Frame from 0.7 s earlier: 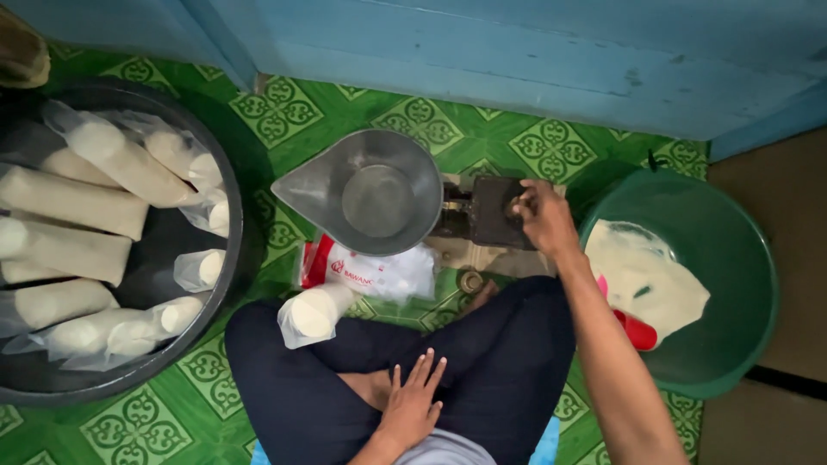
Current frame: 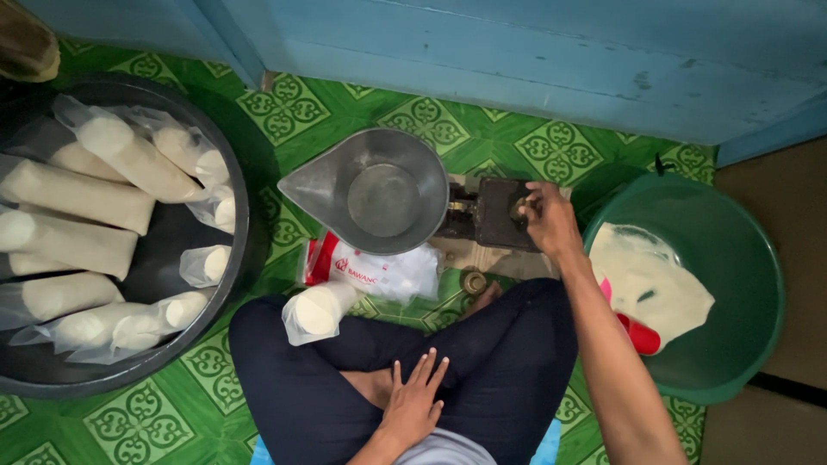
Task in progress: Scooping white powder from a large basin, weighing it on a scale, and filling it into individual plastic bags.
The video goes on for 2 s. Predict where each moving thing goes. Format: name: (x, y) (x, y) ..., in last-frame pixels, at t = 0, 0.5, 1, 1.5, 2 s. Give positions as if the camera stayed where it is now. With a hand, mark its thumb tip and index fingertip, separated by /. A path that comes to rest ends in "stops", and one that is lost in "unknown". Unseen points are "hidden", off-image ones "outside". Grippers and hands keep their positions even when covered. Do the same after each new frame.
right hand: (525, 207)/(529, 187) (527, 209)/(530, 188) (526, 210)/(527, 191) (524, 225)/(533, 197) (672, 450)/(683, 434)

